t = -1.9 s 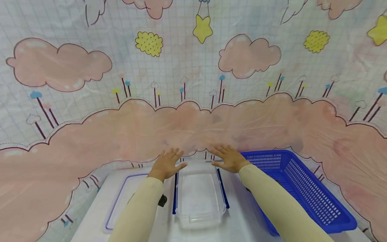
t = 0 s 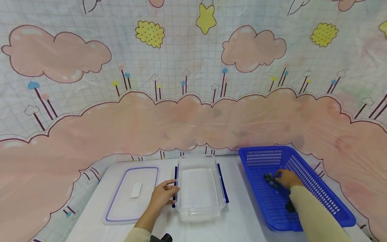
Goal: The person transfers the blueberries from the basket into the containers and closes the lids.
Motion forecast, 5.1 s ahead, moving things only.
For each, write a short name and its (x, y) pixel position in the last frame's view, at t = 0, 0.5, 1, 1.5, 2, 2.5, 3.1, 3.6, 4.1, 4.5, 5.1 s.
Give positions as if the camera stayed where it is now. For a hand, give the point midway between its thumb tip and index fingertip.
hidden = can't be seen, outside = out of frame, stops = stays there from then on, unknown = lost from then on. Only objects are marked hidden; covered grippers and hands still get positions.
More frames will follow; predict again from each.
blueberry: (276, 176) (277, 175) (276, 166) (266, 164) (256, 165) (244, 163) (227, 164) (212, 165) (198, 165) (193, 174) (189, 180)
right hand: (272, 178) (272, 176) (271, 169) (261, 165) (251, 164) (240, 164) (223, 164) (208, 166) (194, 167) (189, 174) (186, 180)

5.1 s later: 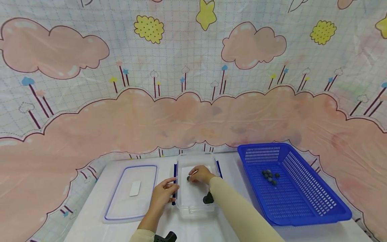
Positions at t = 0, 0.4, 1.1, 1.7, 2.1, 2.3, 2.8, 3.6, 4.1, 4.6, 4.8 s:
blueberry: (278, 175) (278, 175) (278, 175) (276, 175) (277, 175) (278, 175) (274, 165) (258, 166) (250, 165) (237, 161) (231, 160)
right hand: (186, 178) (200, 155) (275, 160) (273, 173) (273, 174) (273, 173) (269, 165) (252, 164) (245, 164) (232, 161) (226, 160)

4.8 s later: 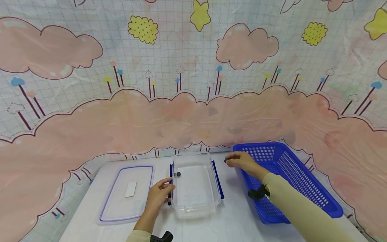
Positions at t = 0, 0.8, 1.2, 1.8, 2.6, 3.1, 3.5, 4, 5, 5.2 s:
blueberry: (226, 160) (200, 159) (193, 160) (189, 173) (183, 186) stops
right hand: (222, 160) (196, 160) (188, 162) (183, 174) (194, 158) (248, 141) (262, 158) (261, 168) stops

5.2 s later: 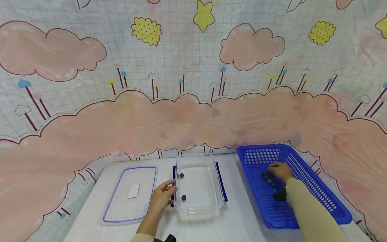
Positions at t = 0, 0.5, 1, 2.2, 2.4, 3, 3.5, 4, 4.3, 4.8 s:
blueberry: (269, 168) (267, 162) (259, 162) (237, 163) (233, 162) (214, 163) (199, 163) (195, 167) (193, 171) (193, 178)
right hand: (265, 168) (262, 162) (253, 161) (233, 162) (228, 161) (210, 162) (194, 162) (190, 167) (188, 170) (188, 178)

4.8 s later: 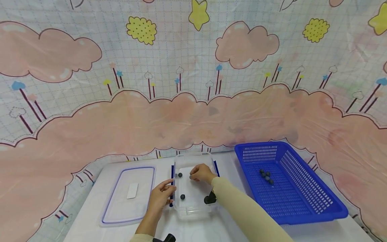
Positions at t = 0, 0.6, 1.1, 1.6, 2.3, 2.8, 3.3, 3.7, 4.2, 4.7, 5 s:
blueberry: (191, 177) (182, 178) stops
blueberry: (268, 173) (268, 173) (268, 173) (268, 173) (268, 173) (268, 173) (272, 167) (273, 161) (263, 160) (261, 159) (255, 159)
right hand: (186, 177) (190, 168) (237, 146) (268, 163) (265, 173) (264, 173) (268, 166) (268, 160) (259, 158) (255, 157) (249, 158)

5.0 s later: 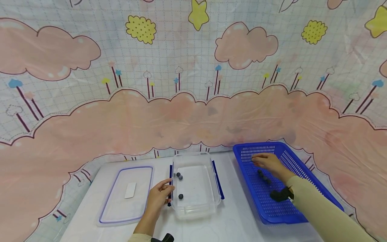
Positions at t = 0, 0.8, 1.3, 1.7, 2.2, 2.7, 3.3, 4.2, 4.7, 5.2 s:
blueberry: (253, 159) (230, 159) (211, 159) (199, 161) (193, 168) (190, 173) (184, 181) stops
right hand: (248, 158) (225, 158) (207, 157) (196, 159) (188, 168) (185, 172) (185, 174) (253, 149) (255, 168) (256, 171)

